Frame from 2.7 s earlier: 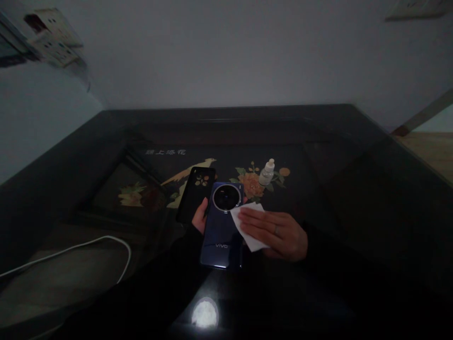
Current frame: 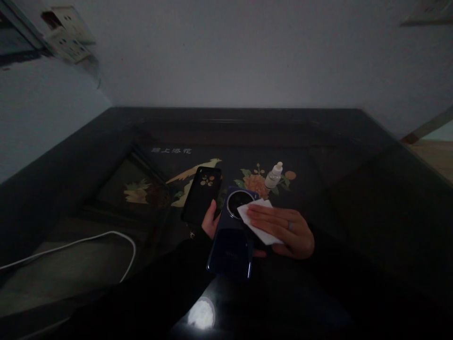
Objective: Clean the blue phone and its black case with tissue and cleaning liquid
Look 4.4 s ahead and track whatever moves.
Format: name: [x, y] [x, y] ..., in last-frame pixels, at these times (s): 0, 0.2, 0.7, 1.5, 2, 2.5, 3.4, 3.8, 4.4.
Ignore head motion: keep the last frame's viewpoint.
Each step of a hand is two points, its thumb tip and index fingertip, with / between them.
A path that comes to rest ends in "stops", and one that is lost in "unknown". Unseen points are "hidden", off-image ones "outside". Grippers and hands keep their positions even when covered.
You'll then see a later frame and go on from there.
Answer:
blue phone: [240, 245] [240, 244] [240, 243] [240, 242] [241, 241] [235, 232] [233, 227] [235, 231] [236, 234]
folded white tissue: [258, 220] [259, 197] [249, 234] [249, 217] [257, 208] [250, 215] [260, 198] [248, 222] [242, 228]
right hand: [272, 243]/[251, 218] [266, 215]/[249, 198] [260, 264]/[240, 235] [258, 244]/[240, 217] [259, 235]/[244, 211] [258, 238]/[242, 217] [268, 213]/[251, 197] [255, 240]/[238, 220] [250, 248]/[232, 229]

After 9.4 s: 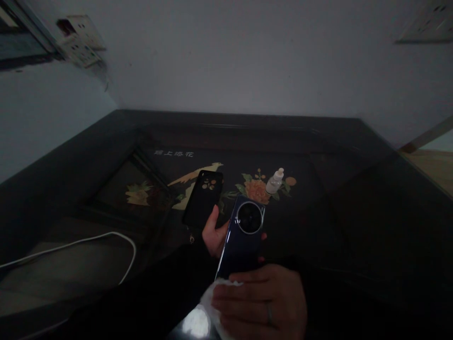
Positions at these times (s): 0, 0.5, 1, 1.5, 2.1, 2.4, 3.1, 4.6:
blue phone: [242, 243] [237, 238] [232, 239] [238, 242] [232, 211] [244, 210] [248, 203] [235, 201]
black phone case: [203, 199] [203, 199] [203, 199] [203, 199] [203, 199] [205, 201] [220, 197] [233, 198]
folded white tissue: [219, 304] [265, 236] [293, 204] [293, 212] stops
left hand: [219, 208]/[252, 208] [229, 208]/[252, 208] [225, 207]/[251, 208] [219, 209]/[247, 208] [228, 202]/[205, 173] [197, 197]/[191, 181] [215, 200]/[212, 186] [238, 214]/[218, 187]
right hand: [241, 328]/[222, 311] [275, 263]/[255, 237] [303, 220]/[289, 205] [304, 232]/[290, 218] [246, 239]/[247, 204] [260, 214]/[259, 192] [264, 211]/[267, 188] [255, 215]/[249, 190]

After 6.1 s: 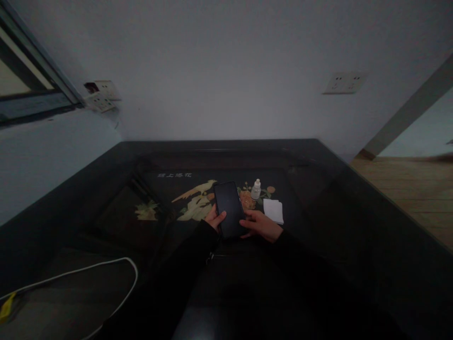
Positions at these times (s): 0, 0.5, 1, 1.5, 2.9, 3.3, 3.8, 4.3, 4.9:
blue phone: [229, 210] [239, 225] [238, 224] [233, 208] [238, 209] stops
black phone case: [229, 211] [239, 226] [238, 225] [233, 209] [238, 210] stops
folded white tissue: [273, 211] [273, 211] [273, 211] [273, 211] [273, 211] [273, 210] [260, 215] stops
left hand: [227, 212]/[225, 199] [237, 222]/[237, 205] [235, 218]/[233, 204] [232, 203]/[225, 193] [235, 208]/[225, 195] [234, 209]/[231, 196] [234, 209]/[231, 197] [234, 210]/[231, 198] [205, 193]/[208, 189]
right hand: [240, 221]/[234, 213] [252, 201]/[246, 203] [251, 201]/[244, 198] [244, 218]/[243, 205] [248, 218]/[246, 207] [277, 213]/[272, 205] [262, 222]/[258, 213] [262, 221]/[257, 211] [290, 204]/[284, 198]

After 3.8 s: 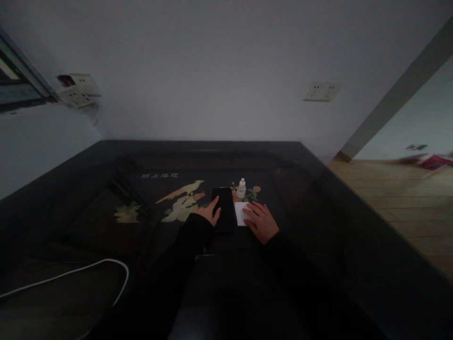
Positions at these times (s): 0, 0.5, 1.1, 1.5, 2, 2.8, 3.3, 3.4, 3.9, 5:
left hand: [219, 208]/[217, 196] [219, 208]/[216, 197] [189, 193]/[194, 189] [163, 188]/[168, 188] [165, 188]/[171, 188] [202, 200]/[202, 192] [210, 209]/[211, 196] stops
right hand: [246, 220]/[242, 211] [246, 219]/[241, 209] [271, 201]/[266, 196] [292, 192]/[288, 191] [289, 191]/[282, 193] [262, 202]/[256, 200] [234, 212]/[230, 202] [235, 212]/[231, 203] [237, 212]/[231, 205] [237, 214]/[232, 209]

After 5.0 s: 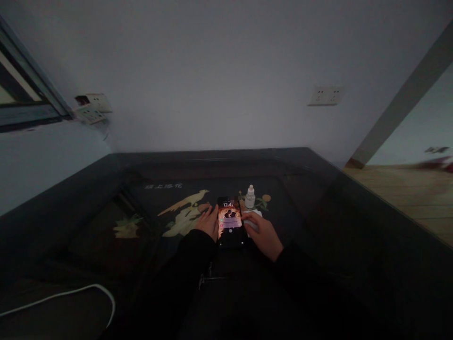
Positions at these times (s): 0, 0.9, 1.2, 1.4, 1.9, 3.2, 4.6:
blue phone: [229, 221] [230, 221] [231, 221] [231, 219] [220, 211] [214, 227] [213, 231]
black phone case: [229, 222] [230, 221] [231, 222] [231, 220] [220, 212] [214, 228] [213, 232]
left hand: [216, 220]/[217, 206] [216, 220]/[217, 206] [217, 218]/[217, 209] [221, 218]/[219, 206] [213, 212]/[209, 203] [197, 216]/[195, 215] [195, 213]/[194, 216]
right hand: [247, 225]/[241, 219] [247, 225]/[240, 219] [247, 225]/[240, 217] [245, 224]/[239, 218] [244, 221]/[240, 214] [243, 242]/[241, 214] [246, 232]/[236, 218]

